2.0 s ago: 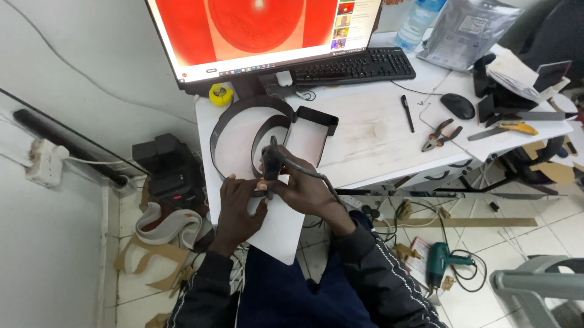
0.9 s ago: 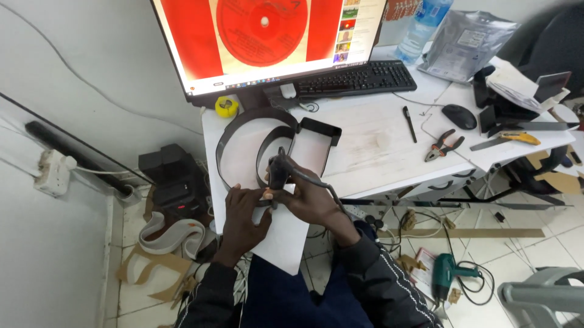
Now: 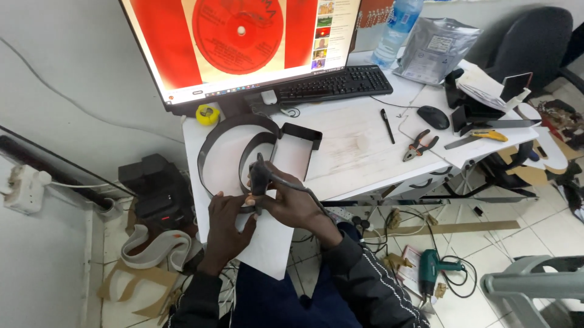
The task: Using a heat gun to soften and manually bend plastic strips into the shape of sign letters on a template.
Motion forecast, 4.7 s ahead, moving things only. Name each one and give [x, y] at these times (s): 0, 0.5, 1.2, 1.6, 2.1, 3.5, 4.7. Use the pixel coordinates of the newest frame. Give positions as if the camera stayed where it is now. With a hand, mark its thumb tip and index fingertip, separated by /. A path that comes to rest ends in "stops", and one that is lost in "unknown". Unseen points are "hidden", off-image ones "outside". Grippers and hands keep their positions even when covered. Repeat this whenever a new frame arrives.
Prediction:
left hand: [254, 214]/[250, 195] [254, 215]/[250, 196] [255, 214]/[249, 196] [255, 219]/[255, 209] [294, 219]/[296, 227] [298, 212]/[298, 214] [306, 231]/[300, 210]
right hand: [250, 198]/[249, 178] [250, 201]/[248, 179] [246, 200]/[245, 177] [245, 200]/[244, 174] [246, 202]/[244, 164] [251, 201]/[252, 176] [248, 208]/[250, 181]

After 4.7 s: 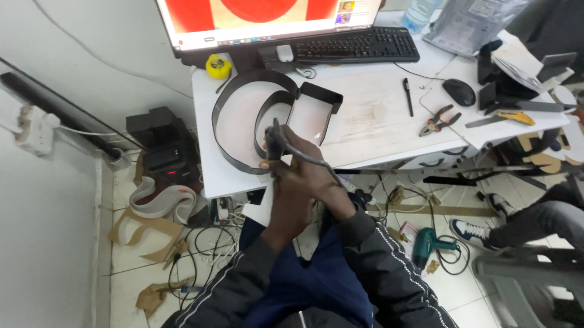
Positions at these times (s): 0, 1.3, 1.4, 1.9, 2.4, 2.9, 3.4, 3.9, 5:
black corded flat iron: [275, 142] [306, 108] [310, 102] [308, 103] [313, 102] [311, 107] [309, 107] [306, 107] [306, 102]
white sign letter with black strip sides: [274, 114] [304, 103] [306, 100] [307, 100] [309, 101] [311, 106] [312, 105] [313, 109] [304, 101]
left hand: [316, 195]/[312, 174] [311, 183]/[324, 163] [312, 180]/[329, 159] [325, 169]/[331, 163] [328, 166]/[325, 173] [327, 168]/[329, 175] [329, 170]/[333, 164] [331, 173]/[334, 165] [330, 159]/[328, 166]
right hand: [263, 163]/[268, 136] [286, 128]/[298, 108] [288, 122]/[301, 103] [288, 123]/[300, 101] [288, 120]/[293, 101] [284, 125]/[291, 107] [288, 123]/[297, 101] stops

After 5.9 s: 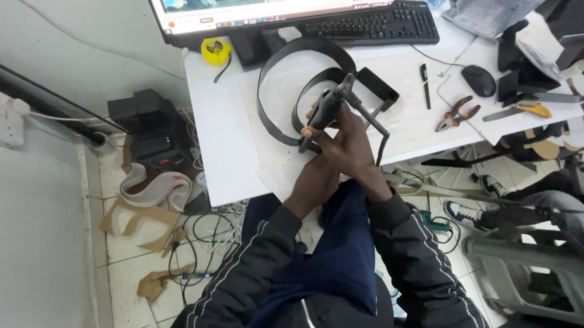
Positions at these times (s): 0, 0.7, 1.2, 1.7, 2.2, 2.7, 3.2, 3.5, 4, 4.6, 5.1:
left hand: [340, 164]/[337, 172] [338, 163]/[337, 170] [342, 167]/[339, 171] [343, 162]/[339, 170] [346, 166]/[345, 167] [344, 168]/[347, 161] [343, 168]/[348, 154] stops
right hand: [303, 129]/[314, 105] [303, 131]/[311, 109] [306, 131]/[312, 106] [307, 134]/[315, 109] [311, 135]/[319, 116] [310, 136]/[319, 113] [313, 136]/[321, 113] [309, 138]/[318, 114] [308, 137]/[316, 111] [305, 133]/[312, 110] [305, 131]/[313, 107]

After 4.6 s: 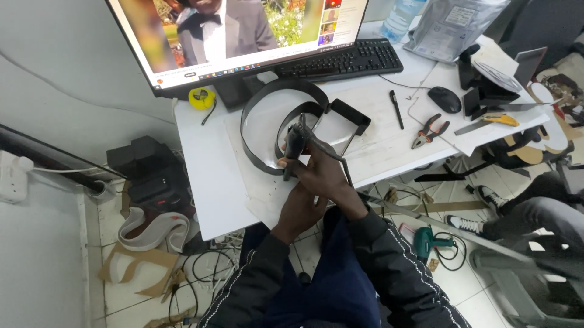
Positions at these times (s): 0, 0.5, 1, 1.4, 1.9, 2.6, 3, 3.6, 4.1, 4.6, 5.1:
left hand: [327, 188]/[330, 175] [323, 186]/[328, 177] [324, 187]/[329, 179] [323, 188]/[327, 183] [321, 191]/[326, 189] [320, 194]/[323, 194] [322, 192]/[323, 195] [319, 193]/[324, 193] [322, 191]/[325, 187] [326, 192]/[331, 180] [323, 192]/[330, 179]

